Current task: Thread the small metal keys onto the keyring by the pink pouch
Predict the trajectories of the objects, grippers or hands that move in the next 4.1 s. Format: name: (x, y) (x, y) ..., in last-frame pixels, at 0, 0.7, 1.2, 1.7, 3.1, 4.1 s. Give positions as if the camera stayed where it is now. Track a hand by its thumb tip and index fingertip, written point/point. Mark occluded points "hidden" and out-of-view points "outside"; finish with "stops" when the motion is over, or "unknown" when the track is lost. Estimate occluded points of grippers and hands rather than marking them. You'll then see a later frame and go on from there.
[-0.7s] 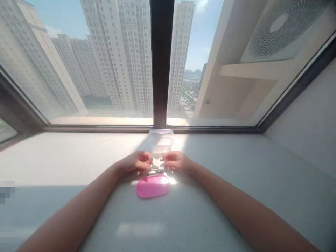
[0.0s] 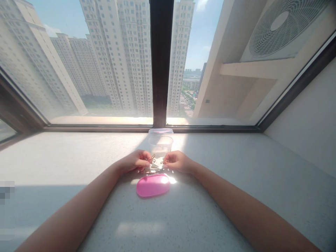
small metal key: (163, 162) (162, 160) (162, 160) (162, 161) (165, 156) (166, 155)
right hand: (164, 168)/(166, 165) (164, 169)/(161, 163) (164, 166)/(161, 161) (165, 163)/(164, 163) (166, 161)/(166, 158) (167, 163)/(167, 157)

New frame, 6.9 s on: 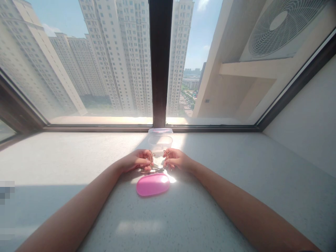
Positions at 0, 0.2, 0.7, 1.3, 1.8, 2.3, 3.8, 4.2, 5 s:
small metal key: (153, 157) (153, 157) (153, 157) (153, 157) (153, 157) (155, 156) (160, 153) (160, 152) (159, 146)
small metal key: (164, 156) (164, 156) (164, 156) (164, 156) (163, 157) (160, 157) (162, 154) (163, 153) (160, 146)
left hand: (151, 164)/(151, 162) (151, 164)/(151, 162) (151, 165)/(151, 162) (151, 165)/(152, 163) (152, 163)/(151, 161) (155, 157)/(153, 161) (162, 155)/(161, 155) (161, 153)/(161, 153) (155, 165)/(154, 166)
right hand: (166, 163)/(165, 158) (166, 163)/(165, 157) (166, 164)/(166, 159) (165, 163)/(165, 159) (164, 161)/(163, 161) (163, 159)/(159, 159) (164, 159)/(163, 156) (167, 158)/(161, 153) (166, 142)/(163, 146)

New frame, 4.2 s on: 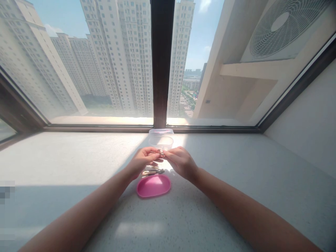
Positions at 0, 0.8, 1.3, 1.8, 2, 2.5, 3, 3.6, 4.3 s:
small metal key: (161, 153) (160, 146) hidden hidden hidden hidden hidden hidden hidden
small metal key: (163, 154) (161, 146) hidden hidden hidden hidden hidden hidden hidden
slim metal key: hidden hidden (153, 168) (150, 167) (149, 162) (150, 157) (156, 156) stops
slim metal key: hidden hidden hidden hidden (152, 161) (158, 156) (168, 160) (169, 158) (166, 156)
left hand: (162, 154)/(161, 154) (155, 166)/(155, 167) (146, 176)/(148, 172) (145, 177)/(146, 176) (143, 172)/(141, 171) (151, 163)/(148, 163) (159, 160)/(156, 160) (162, 163)/(158, 163) (162, 163)/(157, 164)
right hand: (167, 159)/(161, 154) (167, 143)/(164, 147) (168, 147)/(163, 150) (163, 150)/(162, 150) (154, 164)/(157, 163) (161, 160)/(157, 157) (169, 161)/(172, 162) (168, 163)/(172, 163) (164, 164)/(166, 160)

